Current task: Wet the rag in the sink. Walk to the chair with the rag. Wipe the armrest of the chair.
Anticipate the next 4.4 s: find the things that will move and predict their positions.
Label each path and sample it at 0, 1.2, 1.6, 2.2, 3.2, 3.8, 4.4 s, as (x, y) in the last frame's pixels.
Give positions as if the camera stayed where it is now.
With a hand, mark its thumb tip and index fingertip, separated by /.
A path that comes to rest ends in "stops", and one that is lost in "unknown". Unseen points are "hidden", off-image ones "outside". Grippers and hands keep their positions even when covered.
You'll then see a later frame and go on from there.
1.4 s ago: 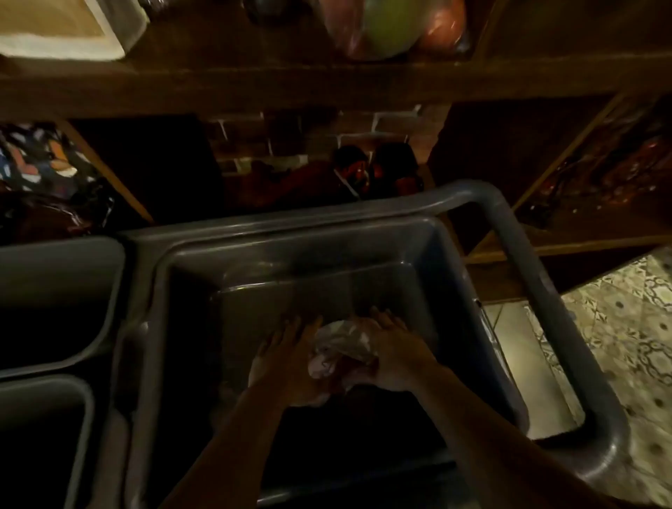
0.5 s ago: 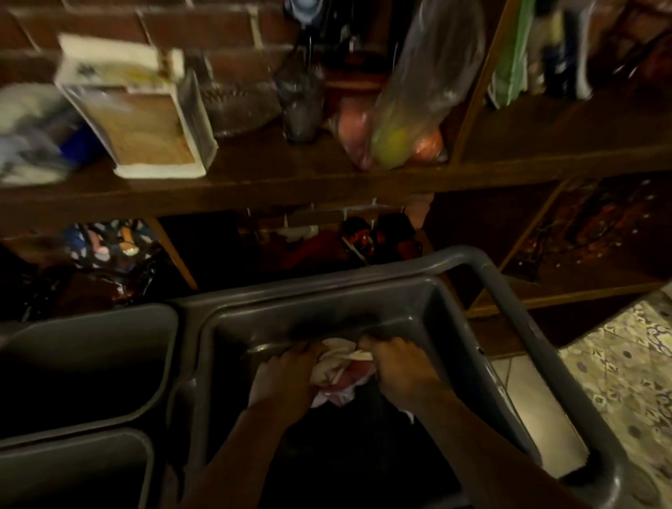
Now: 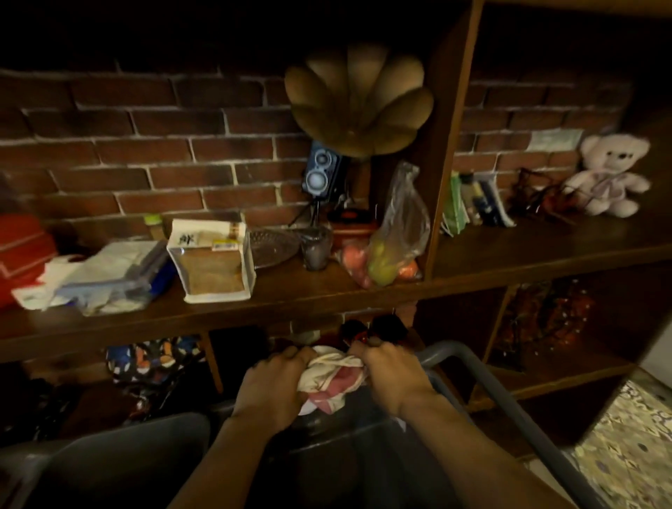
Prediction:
white rag with red stripes: (332, 380) outside hidden outside outside outside outside
left hand: (314, 388)/(320, 348) outside unknown
right hand: (373, 376)/(350, 351) outside unknown

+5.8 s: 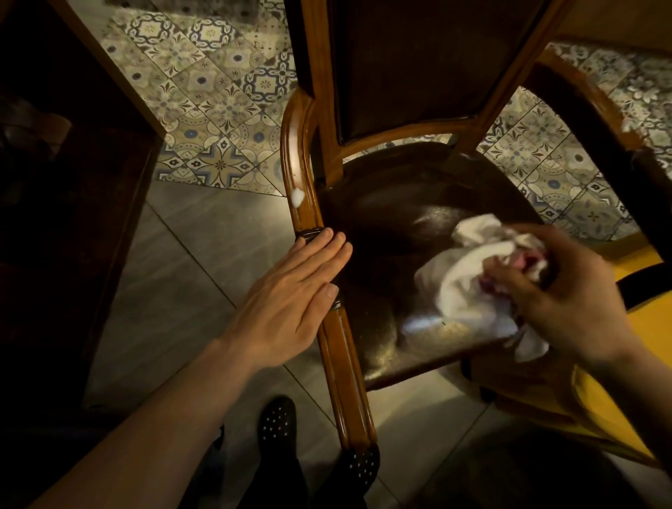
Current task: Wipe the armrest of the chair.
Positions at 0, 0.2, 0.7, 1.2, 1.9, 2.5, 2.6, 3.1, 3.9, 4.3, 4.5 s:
white rag with red stripes: (483, 279) (446, 191) (290, 187) (268, 131) (282, 191) (284, 220) (284, 215) (325, 315) hidden hidden outside
left hand: (330, 279)/(345, 245) (338, 286)/(349, 246) (347, 294)/(348, 242) (345, 291)/(348, 240) (347, 295)/(348, 244) (336, 310)/(346, 288) (321, 299)/(316, 299) (324, 324)/(337, 252) unknown
right hand: (488, 265)/(501, 232) (457, 175)/(476, 138) (296, 201)/(278, 172) (263, 119)/(262, 104) (284, 205)/(273, 175) (287, 239)/(278, 203) (287, 254)/(278, 209) (333, 328)/(314, 258) unknown

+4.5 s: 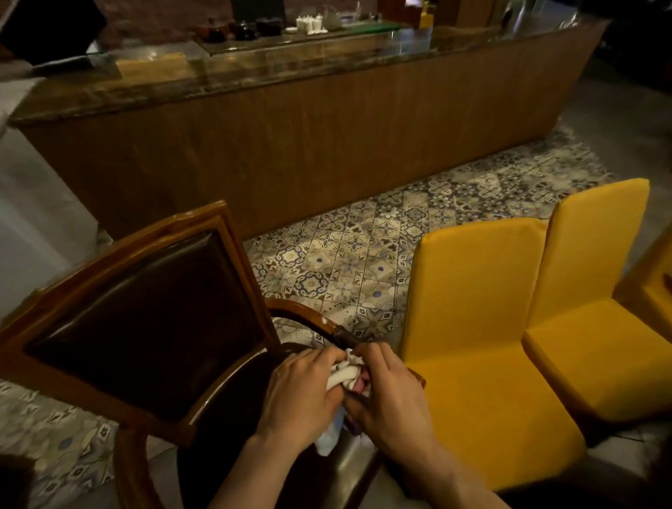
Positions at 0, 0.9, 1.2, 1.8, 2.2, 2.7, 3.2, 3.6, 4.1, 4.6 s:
white rag with red stripes: (344, 388) (338, 324) (337, 330) (325, 328) (327, 327) (337, 335) (340, 333) (381, 342) (398, 374) (415, 385)
left hand: (342, 386)/(348, 359) (315, 310)/(309, 292) (308, 304)/(307, 291) (306, 304)/(307, 291) (305, 304)/(308, 292) (309, 308)/(309, 292) (309, 308)/(308, 292) (356, 326)/(356, 308) (370, 344)/(372, 327) (370, 344)/(373, 328)
right hand: (337, 398)/(349, 361) (343, 318)/(344, 305) (316, 315)/(321, 296) (325, 330)/(316, 312) (317, 324)/(311, 307) (342, 337)/(330, 320) (343, 334)/(334, 320) (384, 349)/(380, 324) (400, 389)/(395, 361) (419, 403)/(411, 371)

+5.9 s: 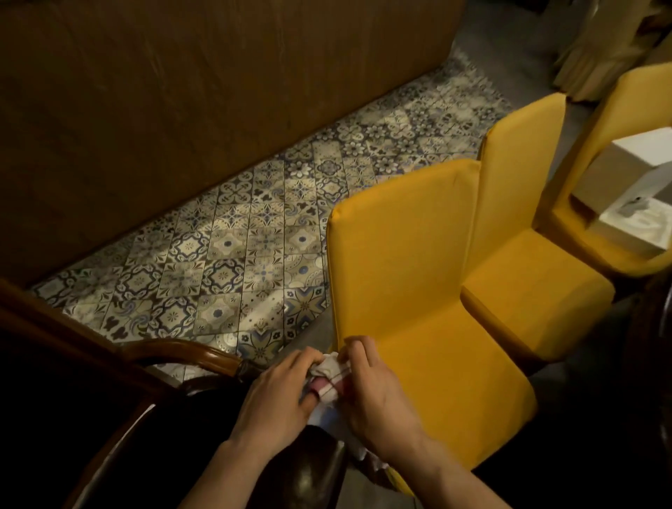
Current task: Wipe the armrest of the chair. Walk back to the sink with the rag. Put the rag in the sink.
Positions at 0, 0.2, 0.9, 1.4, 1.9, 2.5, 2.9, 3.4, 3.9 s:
white rag with red stripes: (331, 394) (338, 359) hidden hidden hidden hidden hidden hidden hidden
left hand: (318, 391)/(326, 364) (319, 351)/(325, 323) unknown
right hand: (326, 393)/(338, 363) (353, 348)/(350, 321) unknown

